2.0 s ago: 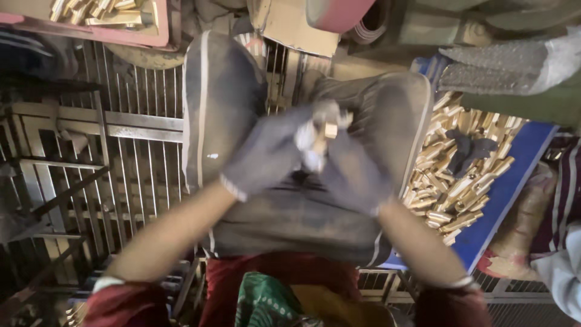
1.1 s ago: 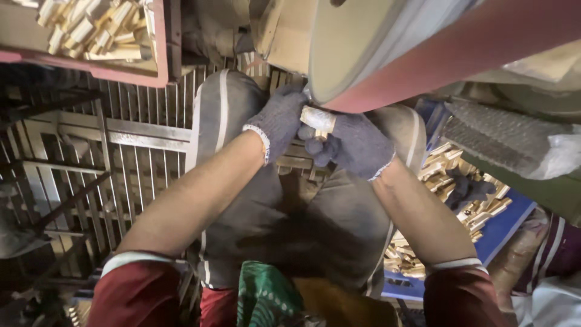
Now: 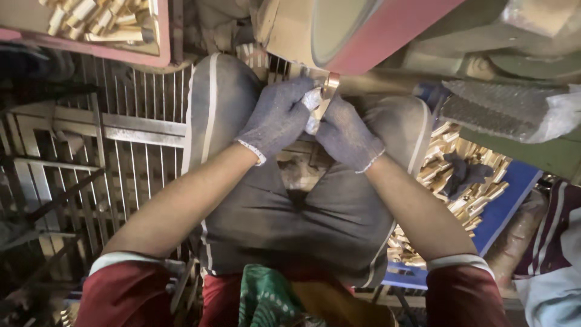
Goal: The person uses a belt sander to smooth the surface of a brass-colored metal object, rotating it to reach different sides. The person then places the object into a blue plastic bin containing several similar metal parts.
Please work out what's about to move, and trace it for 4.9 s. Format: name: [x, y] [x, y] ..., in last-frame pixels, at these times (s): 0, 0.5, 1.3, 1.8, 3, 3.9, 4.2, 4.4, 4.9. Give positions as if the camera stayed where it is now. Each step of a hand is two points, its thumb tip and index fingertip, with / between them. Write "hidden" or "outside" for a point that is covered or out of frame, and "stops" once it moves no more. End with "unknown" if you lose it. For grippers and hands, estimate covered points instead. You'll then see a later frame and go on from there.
brass lever handle: [325, 98] [310, 108] [154, 62] hidden hidden hidden hidden hidden hidden
brass lever handle: hidden hidden hidden hidden [402, 232] [338, 207] [327, 180] [335, 107] [332, 99]
left hand: [317, 93]/[323, 83] [303, 87]/[316, 93] [169, 75]/[146, 52] [121, 27]/[96, 2] [275, 137]/[281, 124] [329, 215]/[332, 177] [319, 178]/[313, 145] [327, 106]/[313, 84] [320, 72]/[307, 68]
right hand: [307, 124]/[303, 111] [302, 100]/[291, 101] [264, 166]/[274, 166] [256, 160]/[267, 163] [390, 247]/[405, 235] [373, 200]/[329, 214] [339, 200]/[344, 171] [338, 136]/[344, 119] [337, 116]/[323, 125]

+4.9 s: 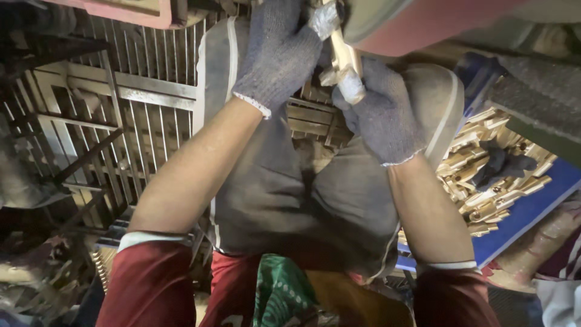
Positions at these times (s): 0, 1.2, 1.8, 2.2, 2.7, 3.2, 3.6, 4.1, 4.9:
brass lever handle: [342, 50] [343, 183] [346, 224] [345, 174] [343, 33] [343, 58] [344, 210] [397, 75] [374, 43]
left hand: [331, 14]/[316, 8] [333, 155]/[349, 131] [330, 206]/[365, 181] [332, 183]/[347, 136] outside [326, 10]/[314, 19] [330, 215]/[356, 164] [335, 78]/[341, 52] [323, 30]/[339, 27]
right hand: [345, 72]/[329, 83] [342, 217]/[326, 193] [304, 262]/[328, 229] [342, 198]/[358, 164] [343, 70]/[334, 68] [356, 90]/[334, 97] [342, 233]/[362, 194] [409, 97]/[426, 64] [394, 58]/[406, 31]

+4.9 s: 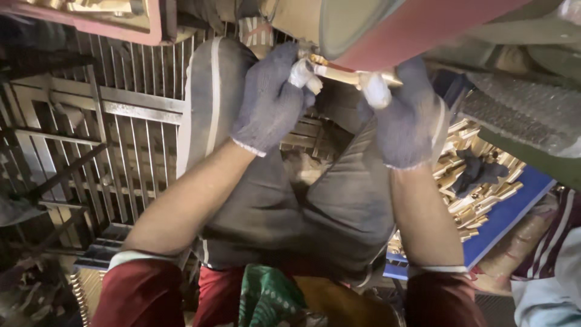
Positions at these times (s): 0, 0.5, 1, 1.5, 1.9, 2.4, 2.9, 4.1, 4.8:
brass lever handle: [350, 75] [342, 69] [352, 67] [346, 67] [347, 71] [356, 67] [347, 62] [354, 55] [340, 66]
left hand: [303, 63]/[317, 60] [306, 54]/[319, 58] [302, 56]/[314, 60] [300, 68]/[314, 55] [304, 71]/[318, 51] [307, 64]/[320, 45] [308, 57]/[320, 45] [298, 61]/[309, 42] [289, 60]/[299, 45]
right hand: [369, 89]/[379, 64] [372, 62]/[380, 43] [376, 65]/[383, 51] [368, 68]/[365, 52] [366, 67]/[362, 53] [378, 69]/[380, 57] [366, 65]/[368, 57] [371, 59]/[375, 36] [358, 65]/[365, 45]

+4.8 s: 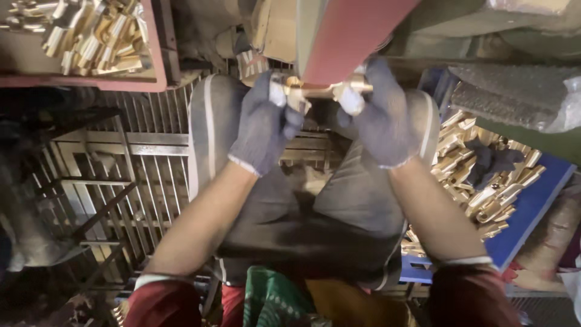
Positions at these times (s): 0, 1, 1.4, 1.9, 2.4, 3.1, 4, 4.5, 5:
brass lever handle: [327, 89] [331, 77] [331, 96] hidden hidden [304, 234] [337, 220] [341, 94] [332, 102]
left hand: [283, 90]/[290, 76] [287, 79]/[304, 71] [295, 104]/[308, 101] [279, 150]/[284, 112] [268, 147]/[271, 113] [265, 192]/[296, 163] [321, 189]/[348, 178] [330, 87]/[336, 91] [323, 73]/[332, 86]
right hand: [340, 85]/[345, 68] [348, 70]/[352, 65] [348, 108]/[351, 91] [213, 193]/[211, 154] [163, 277]/[144, 215] [295, 313]/[308, 230] [333, 257]/[335, 209] [323, 120]/[312, 102] [318, 109]/[311, 111]

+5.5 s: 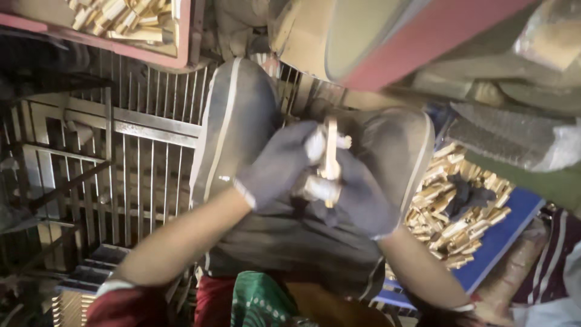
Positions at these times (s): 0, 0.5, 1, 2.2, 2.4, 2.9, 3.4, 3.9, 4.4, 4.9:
brass lever handle: [331, 162] [338, 141] [328, 126] [143, 45] hidden hidden hidden hidden hidden hidden
left hand: [324, 138]/[339, 140] [327, 132]/[342, 116] [327, 99]/[327, 113] [166, 71]/[138, 51] outside [125, 5]/outside [216, 181]/[218, 184] [222, 210]/[220, 211] [248, 228]/[235, 208] [337, 211]/[341, 195]
right hand: [314, 180]/[311, 163] [319, 160]/[313, 145] [313, 144]/[306, 136] [266, 178]/[273, 167] [269, 162]/[275, 163] [268, 150]/[274, 152] [305, 168]/[301, 174] [303, 160]/[300, 169] [379, 238]/[382, 229] [415, 245]/[425, 246]

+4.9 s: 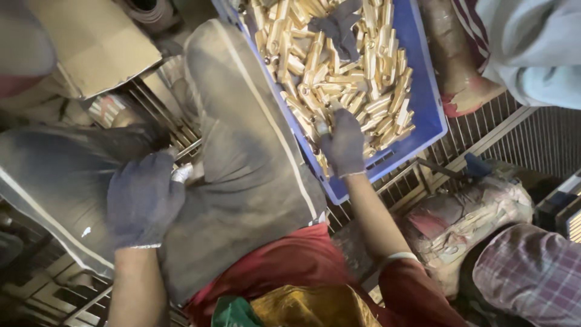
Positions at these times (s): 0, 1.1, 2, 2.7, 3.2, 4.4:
brass lever handle: hidden [356, 107] [137, 201] [28, 102] [33, 107] [125, 258]
left hand: [181, 172]/[172, 156] [182, 164]/[175, 156] [116, 209]/[111, 175] outside outside/[1, 88] [29, 292]/[56, 230]
right hand: [322, 118]/[334, 109] [348, 119]/[361, 116] [157, 201]/[137, 170] [65, 124]/[67, 109] [43, 123]/[64, 129] [181, 292]/[166, 239]

